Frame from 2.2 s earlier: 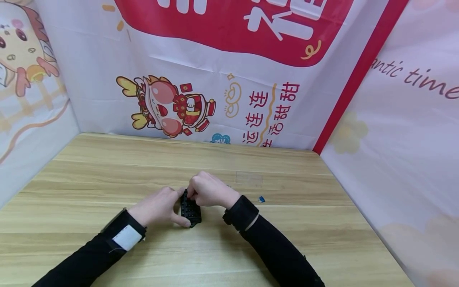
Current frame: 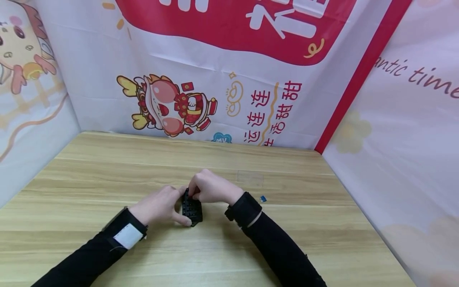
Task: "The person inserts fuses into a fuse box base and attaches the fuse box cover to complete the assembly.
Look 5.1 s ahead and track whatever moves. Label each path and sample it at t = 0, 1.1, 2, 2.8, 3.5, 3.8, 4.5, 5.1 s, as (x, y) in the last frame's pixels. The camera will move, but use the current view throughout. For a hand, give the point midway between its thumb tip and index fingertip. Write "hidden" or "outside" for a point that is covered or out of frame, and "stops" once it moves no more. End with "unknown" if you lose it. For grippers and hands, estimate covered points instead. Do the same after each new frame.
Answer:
right hand: (189, 196) (190, 196) (197, 192) (208, 178) (235, 184) (244, 186) (262, 188) (262, 195)

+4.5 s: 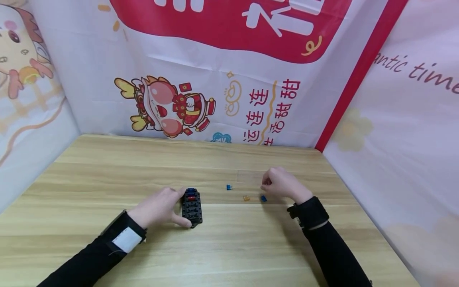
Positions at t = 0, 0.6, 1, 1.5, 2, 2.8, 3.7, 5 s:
right hand: (261, 188) (261, 195) (261, 196) (261, 196) (260, 197) (261, 199) (261, 201) (260, 192)

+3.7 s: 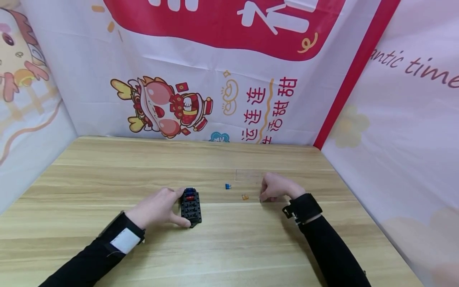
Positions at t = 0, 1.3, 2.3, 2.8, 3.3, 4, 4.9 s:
blue blade fuse: hidden (259, 188) (253, 187) (246, 187) (238, 187) (221, 193) (193, 200)
right hand: (259, 199) (258, 190) (251, 187) unknown

